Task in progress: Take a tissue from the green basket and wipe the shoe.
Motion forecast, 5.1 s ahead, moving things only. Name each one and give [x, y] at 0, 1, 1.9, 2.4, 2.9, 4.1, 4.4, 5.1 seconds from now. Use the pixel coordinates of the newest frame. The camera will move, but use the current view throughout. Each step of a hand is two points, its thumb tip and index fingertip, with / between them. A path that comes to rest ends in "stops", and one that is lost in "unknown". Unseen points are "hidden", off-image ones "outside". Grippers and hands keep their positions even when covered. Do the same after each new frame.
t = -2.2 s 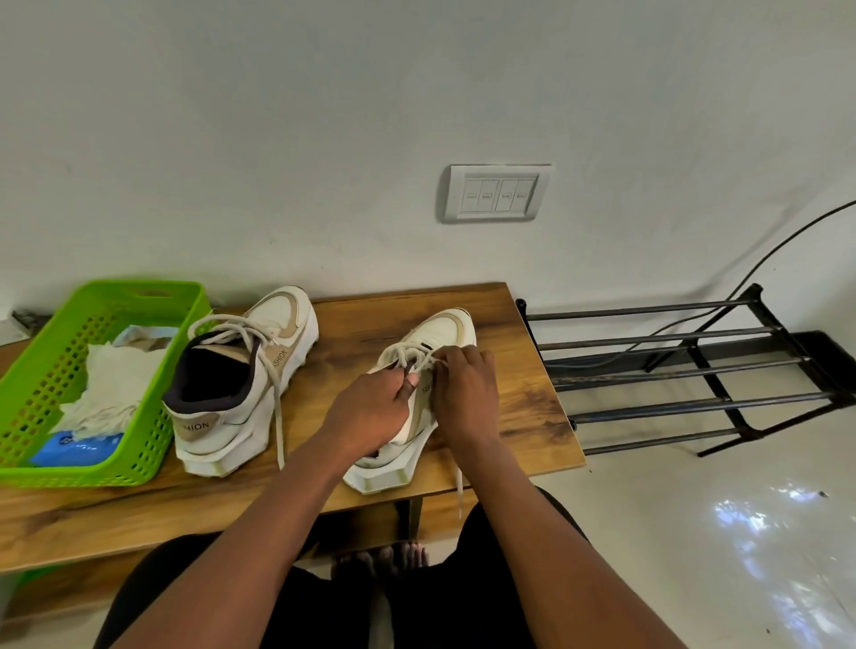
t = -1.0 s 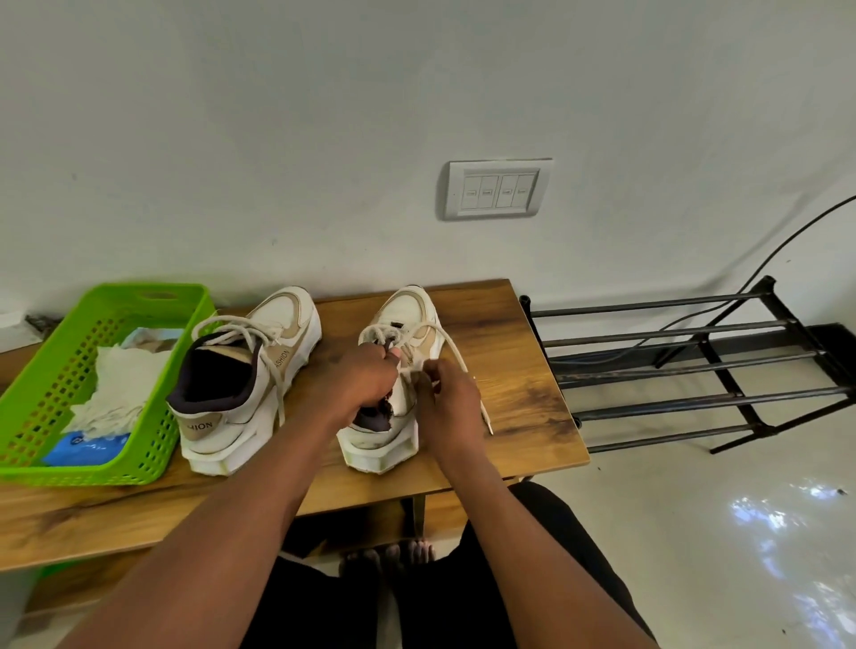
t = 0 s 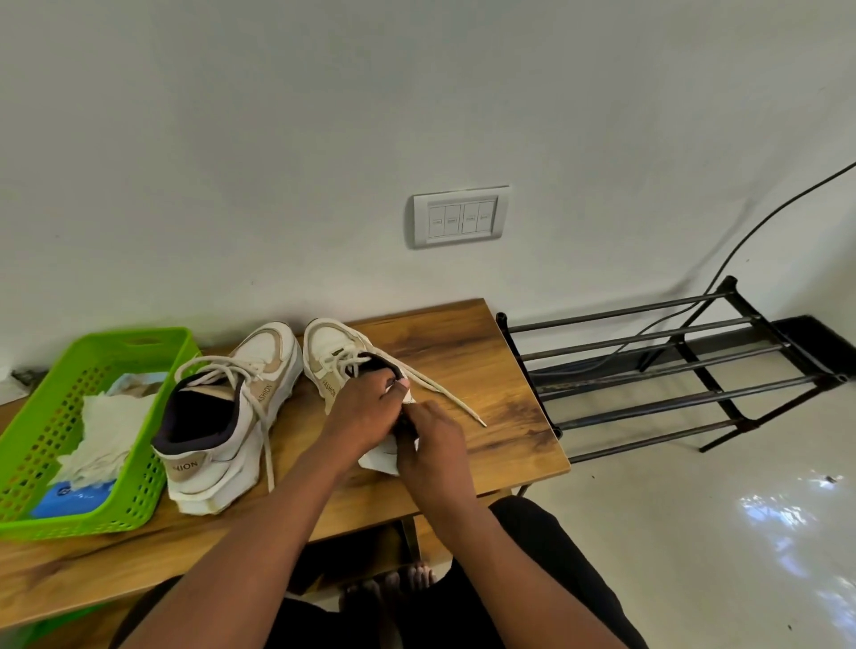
white and beige sneaker: [356, 388] [376, 392] [401, 428] [395, 429] [396, 423] [374, 415] [361, 411] [384, 412]
crumpled white tissue: [436, 414] [469, 374] [465, 373] [470, 363] [439, 372] [400, 405] [399, 446] [414, 431]
left hand: [405, 376]/[402, 393] [460, 353]/[444, 345] [448, 334]/[444, 354] [456, 392]/[436, 387] [433, 348]/[423, 380] [413, 338]/[400, 363] [380, 325]/[375, 352] [418, 343]/[389, 361]
right hand: [403, 424]/[391, 419] [477, 384]/[472, 373] [468, 385]/[458, 374] [474, 372]/[472, 358] [446, 376]/[439, 370] [418, 404]/[406, 401] [408, 446]/[405, 451] [430, 422]/[418, 417]

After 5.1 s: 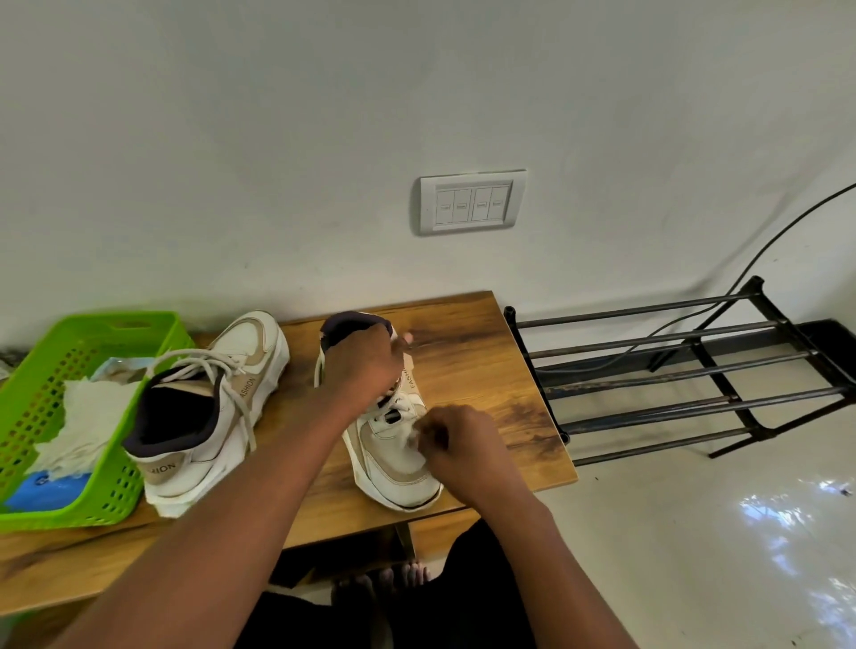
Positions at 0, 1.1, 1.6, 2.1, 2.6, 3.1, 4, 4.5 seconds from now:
white and beige sneaker: [380, 412] [375, 404] [383, 390] [384, 412] [385, 401] [394, 403] [396, 420] [385, 422]
crumpled white tissue: [411, 435] [436, 413] [440, 453] [456, 430] [470, 411] [484, 391] [445, 378] [371, 393]
left hand: [418, 340]/[387, 357] [395, 340]/[368, 371] [375, 331]/[366, 367] [388, 345]/[375, 385] [367, 346]/[374, 384] [377, 362]/[387, 382] [375, 403]/[367, 406] [353, 427]/[374, 419]
right hand: [428, 426]/[416, 420] [442, 412]/[434, 405] [460, 431]/[452, 431] [420, 372]/[414, 367] [456, 406]/[449, 402] [490, 392]/[486, 382] [454, 373]/[450, 372] [374, 385]/[372, 391]

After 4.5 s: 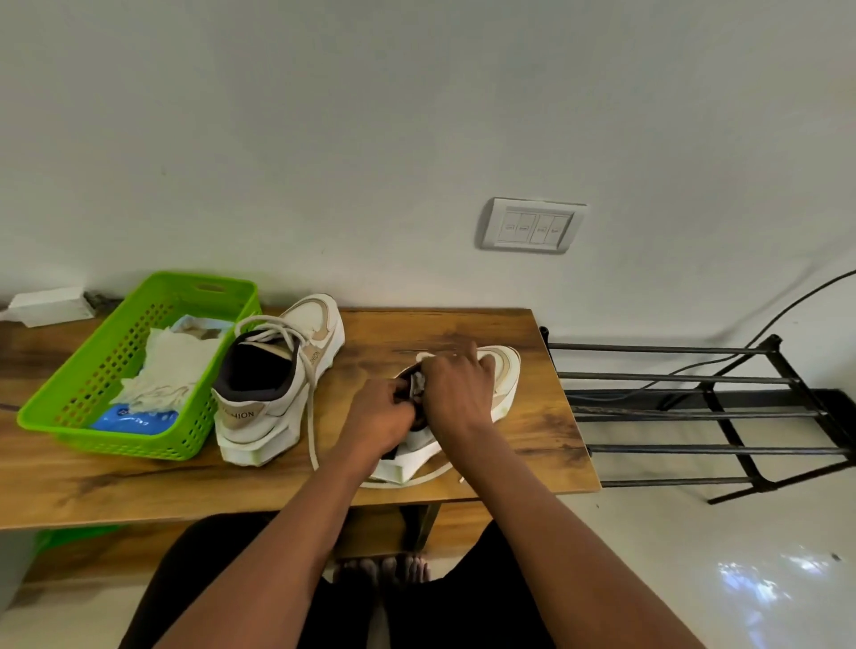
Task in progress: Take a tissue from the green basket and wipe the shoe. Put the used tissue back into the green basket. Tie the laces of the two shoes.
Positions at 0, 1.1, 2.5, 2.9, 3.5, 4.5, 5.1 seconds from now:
white and beige sneaker: [439, 408] [430, 404] [433, 391] [433, 391] [459, 398] [456, 399] [452, 402]
crumpled white tissue: [417, 384] hidden [83, 342] stops
left hand: [411, 408]/[430, 403] [405, 397]/[421, 398] [7, 304]/[20, 317] [238, 331]/[252, 339] [410, 346]/[418, 354] [425, 354]/[430, 352] [432, 369]/[438, 368]
right hand: [435, 373]/[430, 379] [415, 384]/[414, 388] [144, 363]/[151, 368] [335, 355]/[333, 342] [477, 402]/[489, 386] [482, 350]/[482, 367] [472, 358]/[475, 374]

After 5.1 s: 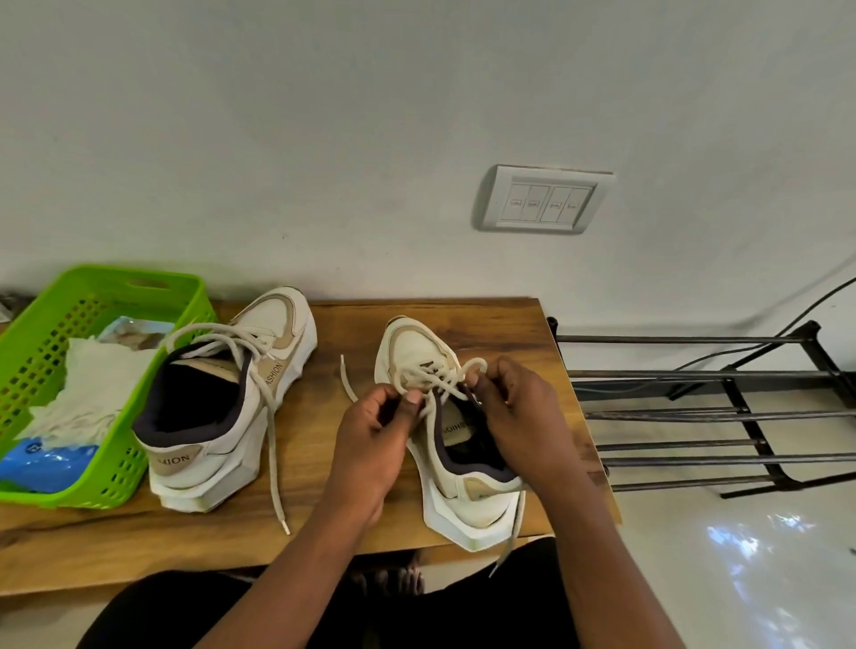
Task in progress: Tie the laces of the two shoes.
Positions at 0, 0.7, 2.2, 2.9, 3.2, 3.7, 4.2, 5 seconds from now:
white and beige sneaker: [445, 428] [445, 436] [409, 417] [411, 417] [412, 417] [419, 416] stops
left hand: [419, 389]/[428, 387] [424, 390]/[422, 402] [353, 325]/[368, 296] [395, 335]/[393, 333] [397, 327]/[395, 326] [315, 422]/[293, 453] [381, 385]/[377, 390] [404, 338]/[422, 322]
right hand: [469, 374]/[474, 394] [476, 407]/[491, 401] [467, 323]/[465, 312] [416, 381]/[412, 381] [445, 318]/[439, 315] [586, 369]/[579, 390] [461, 386]/[463, 398] [447, 333]/[432, 337]

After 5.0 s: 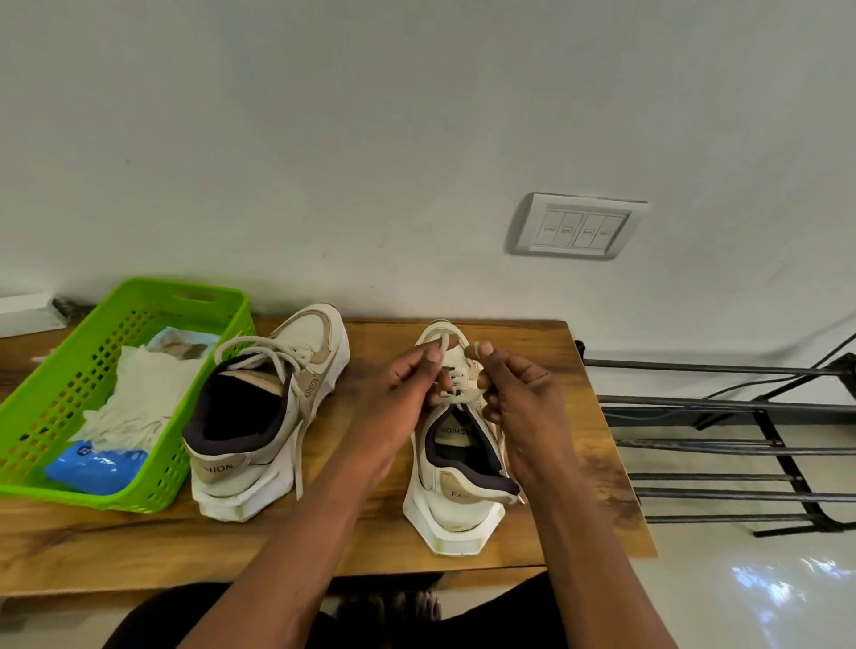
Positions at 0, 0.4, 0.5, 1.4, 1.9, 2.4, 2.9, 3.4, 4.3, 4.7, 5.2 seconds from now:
white and beige sneaker: [455, 439] [458, 436] [460, 438] [459, 439] [458, 431] [545, 406] [544, 395] stops
white and beige sneaker: [263, 411] [263, 411] [263, 411] [263, 411] [263, 411] [263, 411] [382, 437] [401, 446] [399, 434] [402, 439] [396, 445]
left hand: [443, 357]/[459, 343] [461, 380]/[458, 365] [458, 379]/[449, 362] [463, 354]/[460, 366] [440, 381]/[425, 397] [393, 380]/[380, 377] [441, 462]/[432, 437] [334, 380]/[343, 389] [362, 385]/[365, 391] [378, 383]/[383, 393] [371, 405]/[372, 406]
right hand: [483, 354]/[468, 357] [475, 364]/[472, 355] [468, 368]/[454, 360] [453, 379]/[468, 402] [495, 408]/[521, 397] [588, 409]/[597, 355] [417, 427]/[400, 402] [463, 396]/[461, 402] [467, 362]/[457, 377] [438, 390]/[439, 404] [443, 401]/[443, 420]

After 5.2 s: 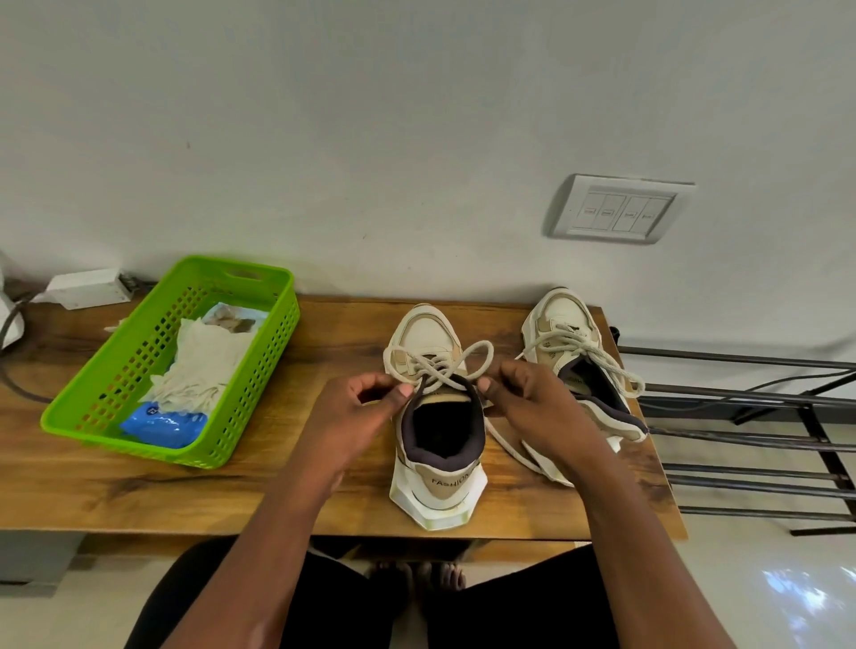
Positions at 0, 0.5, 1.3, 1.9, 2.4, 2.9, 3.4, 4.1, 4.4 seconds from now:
left hand: [409, 379]/[410, 381] [396, 374]/[400, 381] [410, 370]/[402, 418] [372, 356]/[387, 360] [451, 336]/[463, 309] [457, 349]/[452, 348] [422, 320]/[418, 338] [425, 381]/[422, 382] [401, 375]/[402, 400]
right hand: [479, 378]/[478, 397] [514, 337]/[510, 365] [474, 348]/[500, 404] [494, 353]/[481, 366] [473, 341]/[459, 335] [470, 347]/[466, 345] [507, 317]/[487, 319] [476, 384]/[471, 380] [493, 355]/[492, 387]

